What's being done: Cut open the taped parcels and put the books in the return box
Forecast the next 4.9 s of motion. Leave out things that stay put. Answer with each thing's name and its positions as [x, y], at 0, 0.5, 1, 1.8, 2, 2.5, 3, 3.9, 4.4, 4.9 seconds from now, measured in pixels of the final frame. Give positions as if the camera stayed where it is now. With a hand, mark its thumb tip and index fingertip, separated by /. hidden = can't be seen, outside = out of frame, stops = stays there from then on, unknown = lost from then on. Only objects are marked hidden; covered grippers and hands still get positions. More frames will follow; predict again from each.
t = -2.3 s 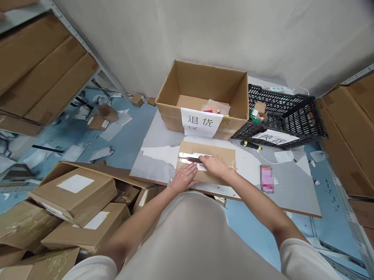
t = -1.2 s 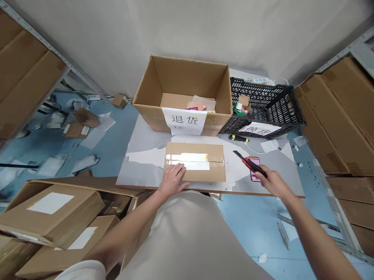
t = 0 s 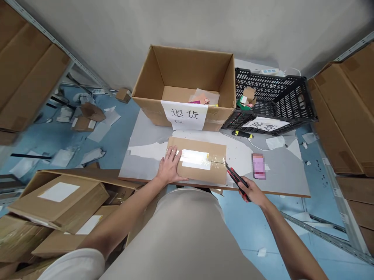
red and black utility knife: [237, 180] [237, 198] [241, 197] [254, 191] [249, 184] [236, 172] [215, 153] [226, 175] [230, 155] [231, 171]
flat taped cardboard parcel: [196, 161] [199, 166] [200, 164] [201, 162] [199, 161] [200, 156] [193, 156] [193, 155] [190, 153] [189, 153]
left hand: [187, 179]/[182, 152] [186, 184]/[184, 154] [189, 178]/[184, 153] [190, 179]/[184, 153] [190, 180]/[182, 152] [170, 143]/[172, 138] [173, 179]/[170, 182] [172, 138]/[167, 133] [177, 167]/[162, 151] [190, 173]/[186, 147]
right hand: [238, 183]/[237, 184] [239, 199]/[234, 191] [239, 195]/[238, 195] [254, 191]/[251, 189] [250, 184]/[248, 182] [238, 171]/[236, 170] [218, 155]/[216, 154] [229, 173]/[225, 169] [231, 155]/[229, 155] [232, 173]/[231, 175]

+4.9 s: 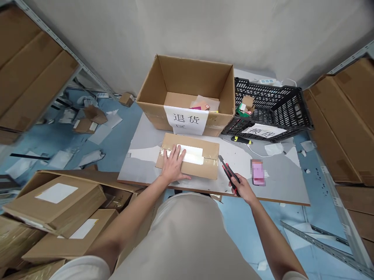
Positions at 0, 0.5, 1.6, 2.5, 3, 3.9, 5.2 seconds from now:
red and black utility knife: [230, 174] [233, 173] [226, 168] [218, 196] stops
flat taped cardboard parcel: [189, 156] [188, 156] [186, 157] [180, 152] [177, 158] [176, 164] [180, 155]
white foam wrapping sheet: hidden hidden hidden [174, 156] [174, 156] [180, 162] [183, 160]
left hand: [190, 176]/[186, 151] [191, 176]/[185, 151] [193, 177]/[186, 156] [189, 184]/[186, 162] [159, 173]/[165, 145] [194, 169]/[189, 159] [173, 179]/[162, 148]
right hand: [231, 177]/[230, 179] [233, 174]/[234, 178] [225, 175]/[231, 171] [205, 132]/[212, 128] [202, 174]/[198, 166] [192, 168]/[192, 168] [190, 155]/[203, 152]

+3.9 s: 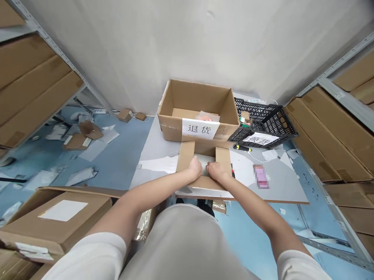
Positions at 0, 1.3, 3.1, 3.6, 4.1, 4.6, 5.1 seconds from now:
flat taped cardboard parcel: [204, 163] [206, 156] [202, 158] stops
green paperback book: hidden [196, 168] [213, 154] [221, 157] [224, 161] [222, 162] [215, 162]
white foam wrapping sheet: [205, 163] [195, 167] [219, 182] [149, 146] [163, 174] stops
left hand: [211, 172]/[204, 164] [192, 183]/[180, 155] [201, 152]/[202, 149] [143, 146]/[139, 143] unknown
right hand: [209, 172]/[208, 172] [201, 163]/[211, 160] [227, 154]/[219, 151] [234, 156]/[228, 151] [239, 158]/[233, 154] [249, 146]/[239, 138] [239, 143]/[231, 140]

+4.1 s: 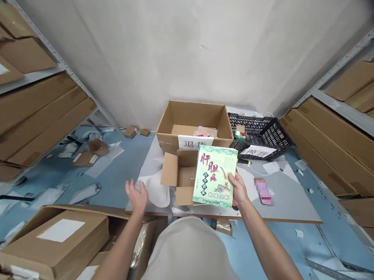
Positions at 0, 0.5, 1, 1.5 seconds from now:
green paperback book: [215, 176] [210, 177] [203, 177] [210, 178]
right hand: [228, 173]/[224, 168] [233, 161]/[226, 153] [225, 158]/[220, 155] [230, 152]/[222, 152]

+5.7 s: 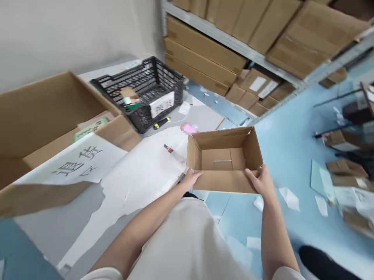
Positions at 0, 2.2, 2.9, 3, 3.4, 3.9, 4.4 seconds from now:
small taped parcel with white labels: hidden outside outside outside outside [44, 276] outside
right hand: [245, 170]/[253, 164] outside outside outside outside [38, 256]/[45, 243] [36, 257]/[15, 249]

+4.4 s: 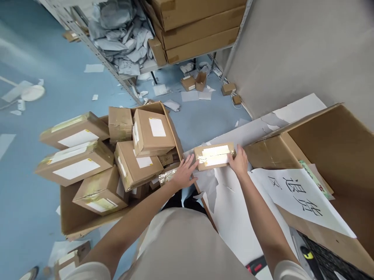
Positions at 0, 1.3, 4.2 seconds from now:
large taped parcel with white labels: [153, 132] [139, 138] [227, 178]
left hand: [197, 179]/[198, 162] [137, 154]/[142, 152] [125, 181]/[132, 180]
right hand: [229, 155]/[238, 145] [138, 115]/[141, 112] [106, 151]/[108, 146]

